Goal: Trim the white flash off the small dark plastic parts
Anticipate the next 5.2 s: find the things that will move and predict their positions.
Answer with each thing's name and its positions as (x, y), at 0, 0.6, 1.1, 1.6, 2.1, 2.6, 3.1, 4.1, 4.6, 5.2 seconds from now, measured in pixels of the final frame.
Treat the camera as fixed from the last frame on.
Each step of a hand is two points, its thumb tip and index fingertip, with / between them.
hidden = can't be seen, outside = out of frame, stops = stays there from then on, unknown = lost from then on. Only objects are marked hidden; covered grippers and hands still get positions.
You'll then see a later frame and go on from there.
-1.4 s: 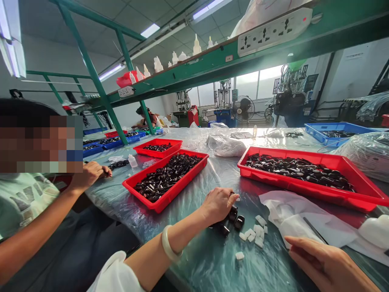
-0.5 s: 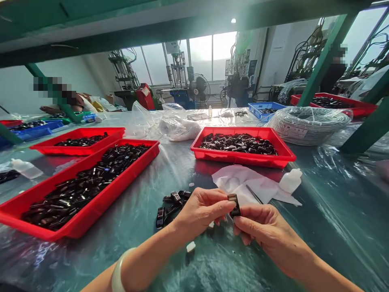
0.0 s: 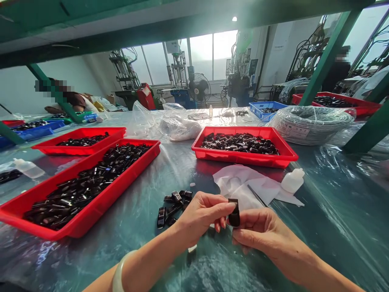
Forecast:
small dark plastic part: (234, 213) (234, 214) (231, 209) (235, 216) (243, 230) (244, 233) (244, 235) (245, 238) (243, 236) (245, 232)
small white squeeze bottle: (293, 182) (293, 182) (293, 182) (292, 178) (260, 202) (257, 208) (259, 211) (260, 212) (260, 213) (258, 208)
left hand: (237, 203)/(236, 220) (238, 209)/(237, 221) (238, 210)/(240, 213) (240, 217)/(243, 223) (250, 234)/(253, 241) (250, 238)/(254, 248) (250, 240)/(254, 252) (251, 239)/(253, 252) (251, 236)/(251, 248) (252, 245)/(250, 236)
right hand: (232, 237)/(224, 233) (232, 234)/(222, 232) (279, 175)/(305, 155) (275, 175)/(279, 174) (275, 197)/(248, 185) (275, 199)/(245, 191) (267, 197)/(245, 196) (264, 202)/(246, 196) (265, 205)/(246, 198) (265, 203)/(243, 191)

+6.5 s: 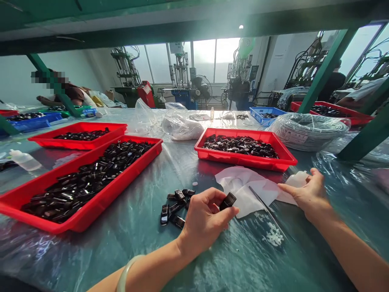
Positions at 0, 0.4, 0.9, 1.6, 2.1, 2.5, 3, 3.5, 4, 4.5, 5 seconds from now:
small dark plastic part: (228, 202) (214, 184) (224, 197) (234, 214) (236, 215) (235, 219) (234, 221) (236, 217) (236, 220) (239, 228) (236, 224)
small white plastic block: hidden (194, 246) (213, 228) (239, 204) (239, 206) (238, 210) hidden hidden hidden hidden hidden
left hand: (240, 208)/(230, 206) (226, 186)/(219, 187) (235, 202)/(228, 201) (250, 224)/(234, 221) (253, 228)/(234, 222) (254, 235)/(231, 226) (252, 237)/(233, 228) (252, 233)/(230, 223) (251, 236)/(232, 227) (251, 246)/(235, 236) (247, 238)/(231, 232)
right hand: (278, 177)/(312, 163) (219, 252)/(205, 245) (225, 249)/(219, 261) (243, 209)/(239, 205) (244, 213)/(240, 210) (242, 216)/(237, 220) (242, 220)/(236, 219) (246, 215)/(239, 219) (269, 230)/(269, 242) (250, 221)/(249, 231) (247, 220)/(240, 228)

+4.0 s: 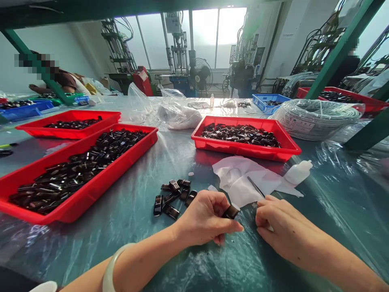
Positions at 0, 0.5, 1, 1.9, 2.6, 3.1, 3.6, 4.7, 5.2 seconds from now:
small dark plastic part: (230, 213) (234, 220) (230, 216) (228, 213) (227, 208) hidden hidden hidden hidden
left hand: (246, 229)/(226, 220) (246, 239)/(229, 229) (241, 231)/(225, 225) (242, 229)/(227, 223) (245, 224)/(223, 216) (243, 155)/(230, 158) (212, 164)/(212, 163) (235, 197)/(236, 190) (228, 180)/(236, 196)
right hand: (265, 222)/(264, 233) (245, 214)/(244, 224) (242, 213)/(235, 220) (245, 215)/(233, 218) (243, 211)/(223, 209) (237, 209)/(222, 192) (236, 208)/(224, 196) (242, 199)/(230, 190) (280, 166)/(307, 145)

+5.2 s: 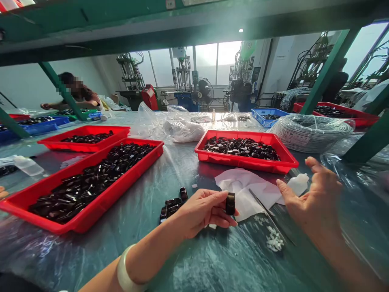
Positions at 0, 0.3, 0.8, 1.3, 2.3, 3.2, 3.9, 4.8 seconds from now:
small dark plastic part: (230, 204) (230, 204) (237, 214) (244, 225) (245, 228) stops
small white squeeze bottle: (297, 185) (292, 183) (284, 179) (258, 201) (260, 207) stops
left hand: (230, 192)/(238, 207) (230, 192)/(239, 207) (243, 218)/(245, 220) (248, 232)/(253, 238) (248, 233)/(252, 241) (249, 235)/(253, 244) (249, 233)/(257, 240) (247, 227)/(255, 242)

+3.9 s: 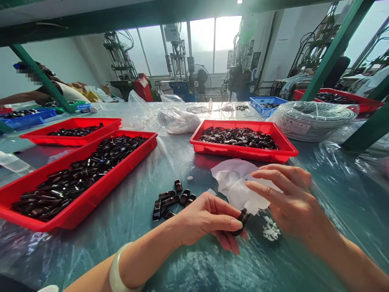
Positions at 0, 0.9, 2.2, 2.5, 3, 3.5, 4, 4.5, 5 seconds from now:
small dark plastic part: (240, 222) (241, 223) (234, 210) (237, 213) (240, 218) (242, 222) (239, 214) (230, 202) (203, 175)
small white squeeze bottle: (258, 199) (258, 199) (255, 191) (255, 193) (256, 195) (256, 197) (255, 192) (302, 167) (294, 174)
left hand: (244, 226)/(252, 232) (242, 221)/(251, 235) (252, 225)/(234, 214) (253, 228)/(236, 218) (255, 234)/(236, 223) (256, 243)/(238, 227) (254, 232)/(238, 221) (247, 213)/(232, 207) (217, 180)/(208, 179)
right hand: (271, 186)/(249, 187) (275, 187)/(250, 188) (264, 189)/(248, 178) (271, 191)/(247, 179) (273, 191)/(246, 183) (271, 189)/(246, 186) (268, 189)/(246, 179) (284, 168)/(290, 169) unknown

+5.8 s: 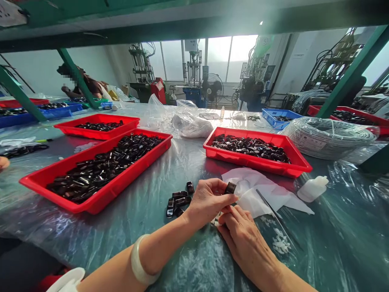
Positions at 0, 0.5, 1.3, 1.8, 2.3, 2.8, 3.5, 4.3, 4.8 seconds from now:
small dark plastic part: (230, 189) (238, 200) (242, 211) (242, 213) (242, 217) (242, 213) (245, 219) stops
small white plastic block: hidden (254, 197) (247, 203) (245, 206) hidden hidden hidden hidden hidden
left hand: (247, 197)/(234, 195) (254, 210)/(240, 206) (254, 221)/(244, 216) (253, 225)/(242, 220) (257, 231)/(243, 223) (256, 225)/(243, 220) (257, 235)/(245, 227) (260, 236)/(247, 227) (257, 231)/(246, 225)
right hand: (222, 221)/(219, 227) (256, 201)/(254, 200) (250, 210)/(245, 206) (249, 215)/(244, 215) (249, 217)/(241, 218) (270, 214)/(268, 227) (272, 217)/(273, 226) (254, 215)/(251, 214) (254, 215)/(251, 211)

